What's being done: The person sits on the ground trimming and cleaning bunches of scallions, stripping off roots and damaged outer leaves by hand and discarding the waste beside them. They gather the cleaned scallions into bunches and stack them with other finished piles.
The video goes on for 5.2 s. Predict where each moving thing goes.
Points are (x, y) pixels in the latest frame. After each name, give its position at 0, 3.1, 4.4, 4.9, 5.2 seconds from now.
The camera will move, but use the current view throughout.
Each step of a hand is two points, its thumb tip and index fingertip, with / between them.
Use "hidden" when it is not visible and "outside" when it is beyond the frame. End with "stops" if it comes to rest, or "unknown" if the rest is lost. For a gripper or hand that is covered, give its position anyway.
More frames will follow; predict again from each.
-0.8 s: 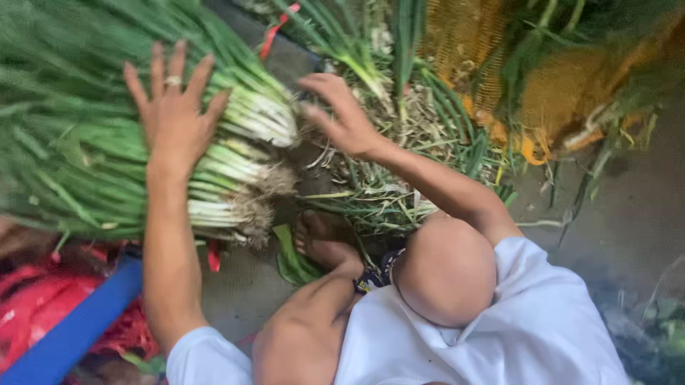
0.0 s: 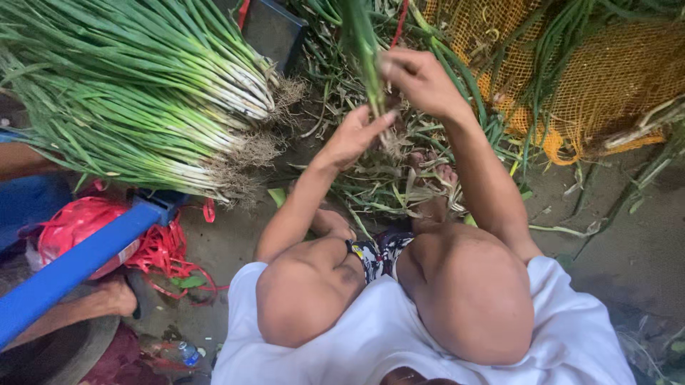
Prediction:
bunch of scallions: hidden hidden (424, 29) (415, 46) (440, 57)
large bundle of untrimmed scallions: hidden hidden (477, 50) (491, 101) (491, 101)
left hand: (396, 112)/(402, 105) outside (406, 85)/(416, 89) (430, 104)/(431, 94) (437, 115)/(445, 111)
right hand: (380, 66)/(372, 65) outside (459, 94)/(474, 80) (457, 92)/(449, 92) (469, 109)/(460, 104)

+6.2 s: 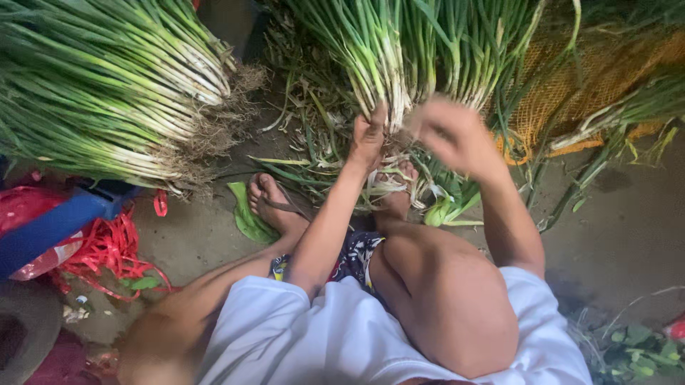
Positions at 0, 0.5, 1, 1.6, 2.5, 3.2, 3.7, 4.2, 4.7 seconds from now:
bunch of scallions: (372, 56) (371, 52) (376, 51) (381, 54) (358, 44) (351, 45) (353, 51) (356, 53) (341, 3)
left hand: (389, 96)/(397, 86) (377, 86)/(385, 83) (376, 79)/(387, 79) (366, 96)/(408, 81) (344, 86)/(370, 83) (337, 76)/(373, 71) (355, 74)/(376, 68) (361, 79)/(383, 66) (372, 59)/(354, 46)
right hand: (414, 131)/(409, 121) (397, 155)/(396, 146) (394, 149)/(394, 141) (388, 111)/(402, 68) (363, 92)/(373, 96) (359, 76)/(365, 76) (387, 95)/(386, 74) (379, 70)/(390, 39) (375, 25)/(381, 20)

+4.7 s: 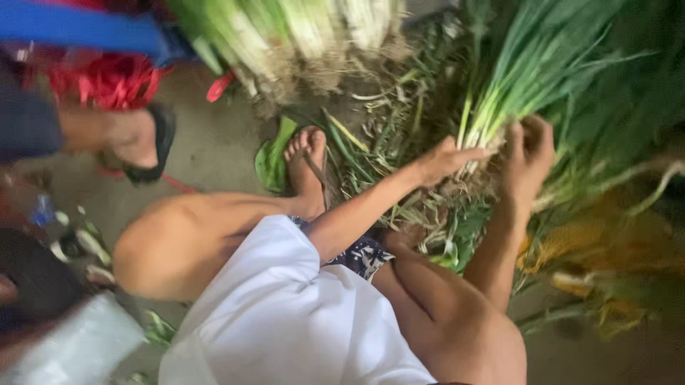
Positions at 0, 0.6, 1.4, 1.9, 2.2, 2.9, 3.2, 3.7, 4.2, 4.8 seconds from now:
bunch of scallions: (503, 86) (487, 121) (486, 114) (479, 106) (502, 108) outside outside outside outside hidden
bunch of scallions: hidden hidden hidden hidden hidden hidden hidden hidden (483, 120) (489, 136)
left hand: (493, 144)/(482, 121) (468, 157)/(490, 166) (465, 146)/(485, 159) (480, 149)/(498, 141) (500, 166)/(503, 173) (376, 108)/(390, 99) outside outside (143, 35)/(120, 1) (441, 144)/(439, 132)
right hand: (517, 123)/(519, 120) (519, 137)/(529, 132) (460, 191)/(466, 187) (474, 270)/(476, 266) (477, 193)/(480, 203) outside outside outside (432, 140)/(444, 124) (456, 153)/(492, 151)

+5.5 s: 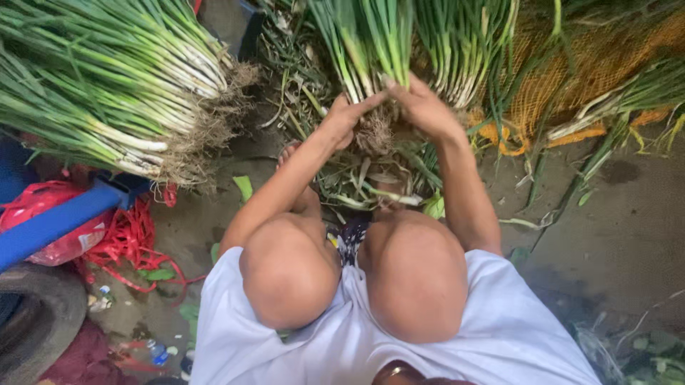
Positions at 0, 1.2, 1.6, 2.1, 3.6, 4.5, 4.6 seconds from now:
bunch of scallions: (369, 48) (288, 36) (307, 40) (339, 36) (11, 92) (24, 81) (24, 81)
left hand: (382, 91)/(382, 82) (318, 83)/(334, 80) (329, 78)/(349, 81) (343, 91)/(350, 77) (9, 104)/(8, 96) (49, 117)/outside (94, 110)/(31, 89)
right hand: (391, 83)/(388, 67) (338, 106)/(332, 94) (391, 66)/(407, 42) (344, 91)/(361, 65) (122, 119)/(91, 47) (422, 69)/(466, 51) (412, 74)/(462, 57)

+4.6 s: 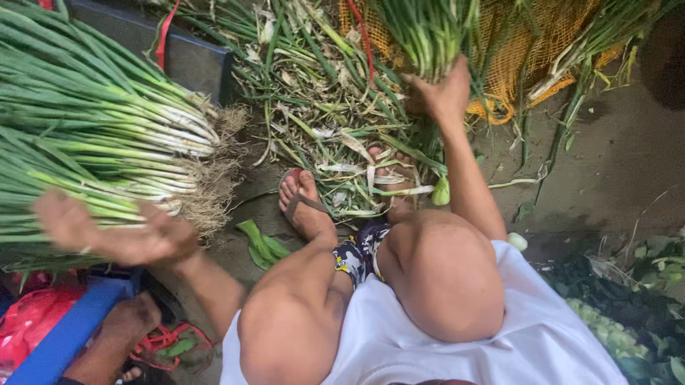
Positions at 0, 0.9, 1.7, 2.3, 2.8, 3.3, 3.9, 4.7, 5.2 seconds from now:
bunch of thin scallions: (433, 34) (331, 60) (310, 65) (310, 63) (297, 54) (301, 61) (296, 60) (314, 65) (315, 74)
left hand: (141, 197)/(74, 197) (368, 115)/(359, 97) (357, 104)/(344, 87) (360, 104)/(344, 87) (338, 93)/(328, 76) (342, 103)/(330, 89) (339, 95)/(327, 82) (360, 111)/(352, 103) (361, 109)/(346, 91)
right hand: (411, 68)/(455, 41) (369, 76)/(371, 53) (356, 77)/(357, 65) (347, 54)/(355, 55) (376, 198)/(363, 190) (354, 29)/(353, 1) (365, 146)/(367, 145) (354, 101)/(354, 100) (334, 166)/(331, 171)

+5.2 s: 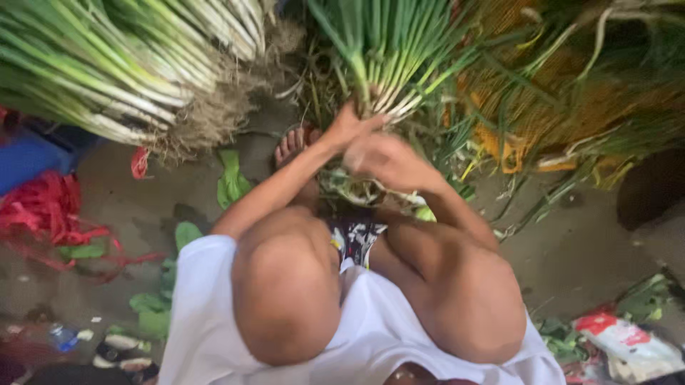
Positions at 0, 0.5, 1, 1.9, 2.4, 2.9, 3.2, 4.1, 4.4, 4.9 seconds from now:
bunch of thin scallions: (387, 59) (386, 51) (394, 52) (390, 56) (379, 55) (386, 65) (385, 69) outside outside outside
left hand: (395, 112)/(389, 86) (379, 115)/(361, 63) (380, 96)/(379, 74) (398, 133)/(412, 108) (396, 137)/(407, 124) (378, 97)/(407, 107) (373, 101)/(414, 117) unknown
right hand: (355, 155)/(349, 158) (373, 104)/(378, 107) (412, 97)/(386, 106) (387, 110)/(400, 73) (368, 71)/(378, 53) (409, 87)/(432, 49) (399, 125)/(398, 105) (183, 61)/outside (171, 75)/outside (389, 37)/(387, 3)

